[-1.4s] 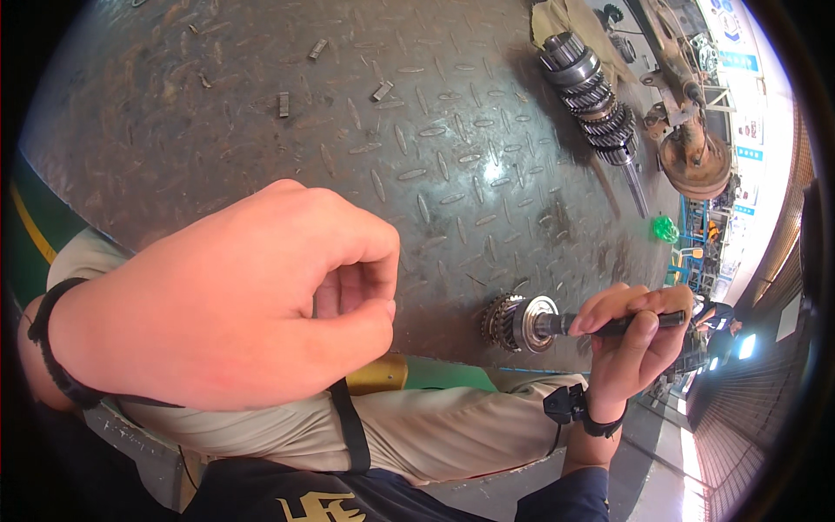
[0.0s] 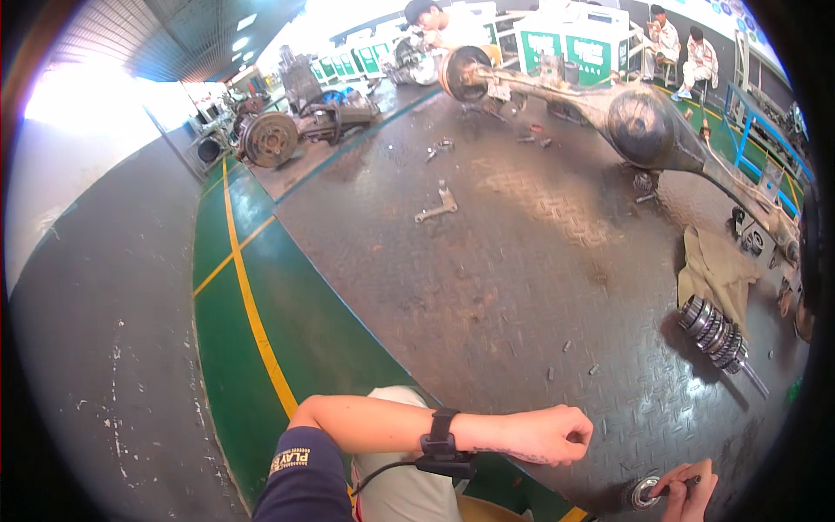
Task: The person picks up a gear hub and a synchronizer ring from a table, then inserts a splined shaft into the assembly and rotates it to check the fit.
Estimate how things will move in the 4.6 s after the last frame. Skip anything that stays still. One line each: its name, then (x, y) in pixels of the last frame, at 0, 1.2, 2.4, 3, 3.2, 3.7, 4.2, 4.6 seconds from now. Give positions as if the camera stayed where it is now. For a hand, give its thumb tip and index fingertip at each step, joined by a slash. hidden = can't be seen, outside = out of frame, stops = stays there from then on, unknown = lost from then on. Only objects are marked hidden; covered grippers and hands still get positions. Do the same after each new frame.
short steel input shaft with gear and bearing: (648, 492) (653, 503) (658, 490) (669, 484) (666, 481) (658, 481) (652, 485) (641, 512)
left hand: (582, 452)/(570, 456) (581, 461)/(570, 469) (587, 477)/(585, 478) (584, 481)/(583, 484) (583, 481)/(581, 484) (585, 481)/(581, 486) (585, 482)/(585, 485) (593, 481)/(587, 484)
right hand: (678, 478)/(677, 479) (684, 511)/(682, 504) outside/(669, 514) (713, 484)/(697, 496) (709, 473)/(695, 491) (704, 453)/(686, 487) (667, 462)/(660, 491) (631, 486)/(641, 506)

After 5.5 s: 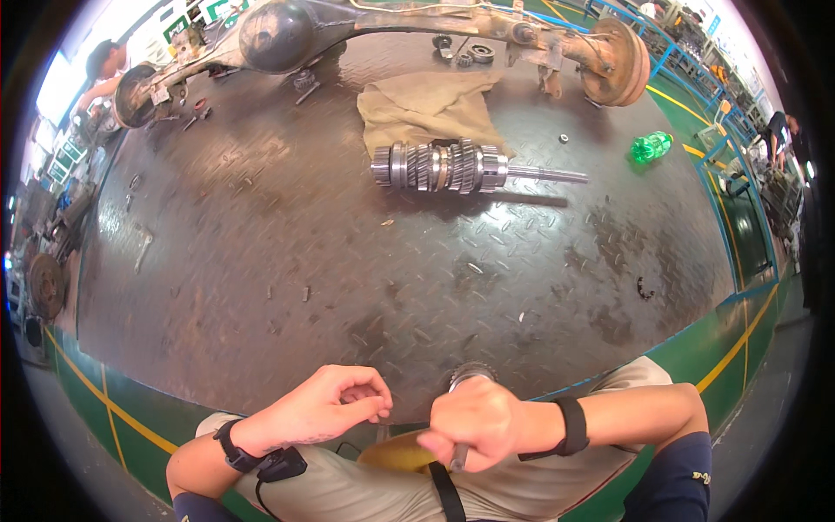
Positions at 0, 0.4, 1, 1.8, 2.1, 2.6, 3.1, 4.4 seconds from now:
short steel input shaft with gear and bearing: (470, 382) (483, 383) (477, 395) (474, 401) (477, 395) (478, 388) (475, 387) (481, 433)
right hand: (421, 436)/(464, 436) (434, 454)/(469, 450) (472, 446)/(503, 446) (510, 434)/(529, 424) (523, 403)/(543, 405) (516, 356)/(535, 372) (491, 331)/(519, 351) (444, 423)/(487, 427)

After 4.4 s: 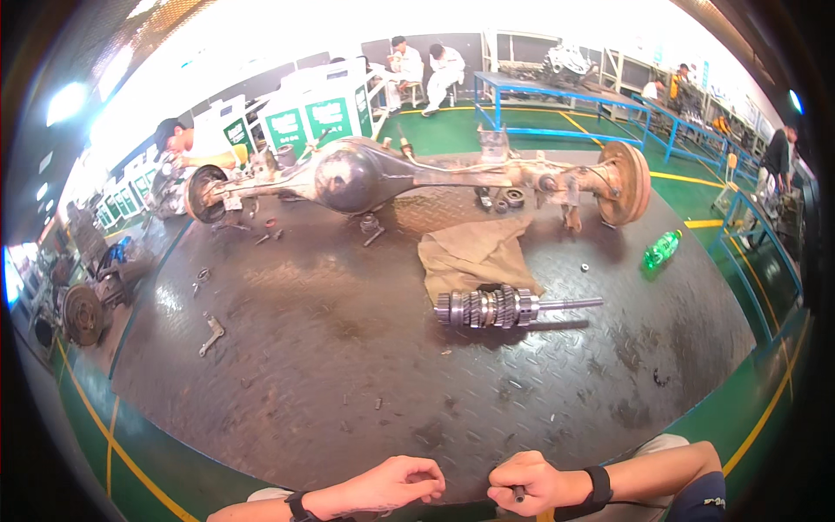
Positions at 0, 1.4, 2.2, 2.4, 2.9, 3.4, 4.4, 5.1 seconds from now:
short steel input shaft with gear and bearing: (519, 493) (518, 467) (516, 462) (516, 461) (509, 465) (509, 468) (506, 460) (500, 459)
right hand: (491, 487)/(523, 489) (526, 506)/(548, 501) (544, 452)/(560, 458) (540, 450)/(556, 457) (522, 457)/(543, 465) (513, 482)/(525, 486) (533, 455)/(556, 463) (524, 442)/(546, 454)

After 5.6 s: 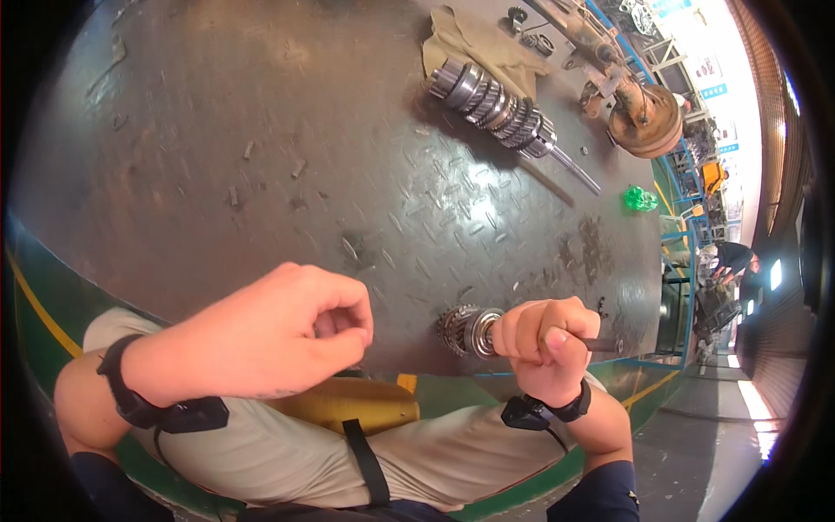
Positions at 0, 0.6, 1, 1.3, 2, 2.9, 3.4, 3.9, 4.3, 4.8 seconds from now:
right hand: (548, 330)/(551, 353) (550, 293)/(556, 323) (566, 273)/(570, 306) (580, 279)/(578, 313) (564, 339)/(565, 355) (560, 343)/(562, 358) (548, 345)/(556, 355) (565, 356)/(563, 363) (555, 355)/(556, 363) (560, 321)/(563, 340)

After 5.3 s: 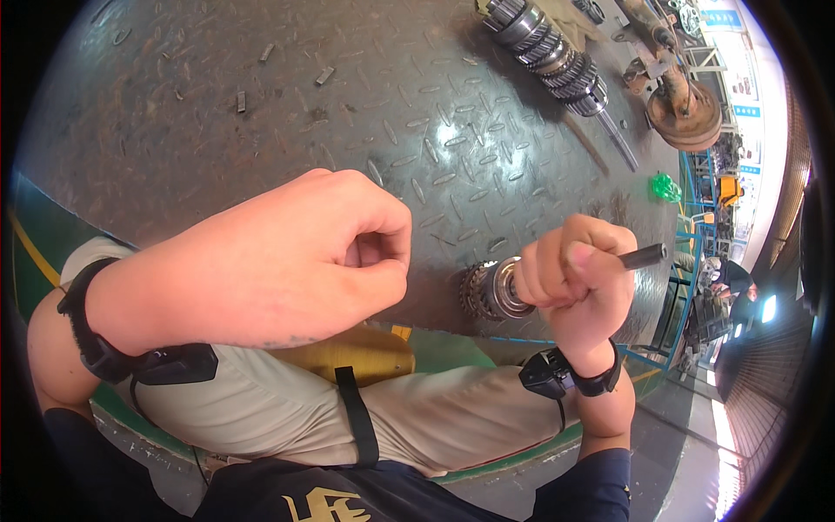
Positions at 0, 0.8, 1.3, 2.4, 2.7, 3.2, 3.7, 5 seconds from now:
short steel input shaft with gear and bearing: (513, 287) (514, 312) (533, 305) (520, 288) (556, 302) (536, 295) (557, 294) (532, 300)
left hand: (386, 282)/(377, 293) (378, 280)/(375, 289) (395, 283)/(392, 292) (331, 287)/(343, 295) (331, 287)/(343, 292) (335, 266)/(343, 276) (351, 276)/(361, 282) (337, 286)/(351, 301)
right hand: (572, 248)/(587, 284) (531, 374)/(540, 380) (594, 347)/(580, 355) (523, 255)/(552, 286) (517, 278)/(537, 304) (506, 375)/(531, 374) (571, 325)/(567, 336) (461, 370)/(484, 370)

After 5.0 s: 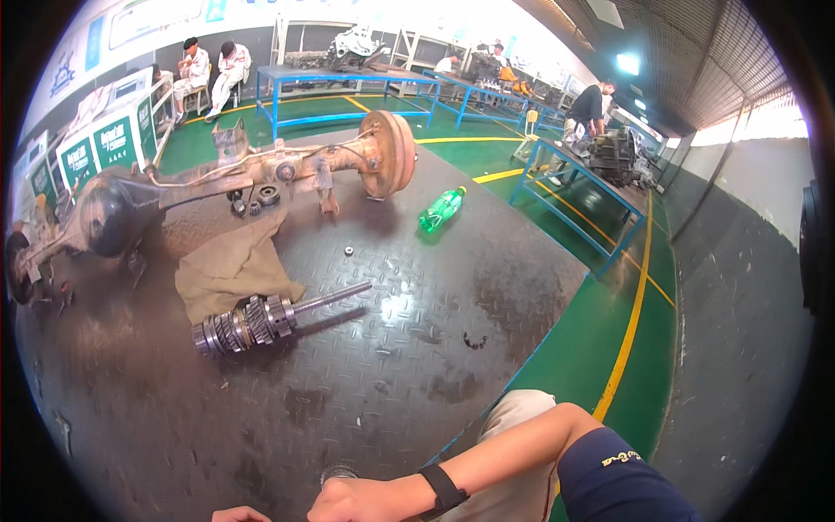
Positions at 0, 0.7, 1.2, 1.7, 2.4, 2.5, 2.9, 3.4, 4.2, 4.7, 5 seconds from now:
short steel input shaft with gear and bearing: (339, 478) (342, 477) (336, 483) (345, 469) (343, 478) (333, 499) (331, 502) (327, 507) (345, 457) (340, 464) (321, 471)
left hand: outside outside outside (282, 512)/(288, 518) (285, 515)/(292, 520) (287, 515)/(294, 520) (284, 514)/(292, 519) (285, 514)/(291, 519) (290, 511)/(300, 514) stops
right hand: outside (328, 472)/(352, 482) (329, 466)/(342, 472) (325, 431)/(350, 435) (312, 446)/(324, 453) (305, 478)/(327, 480) (333, 506)/(353, 498) (353, 505)/(372, 494) (328, 408)/(356, 420) (306, 425)/(308, 427) (300, 473)/(305, 473)

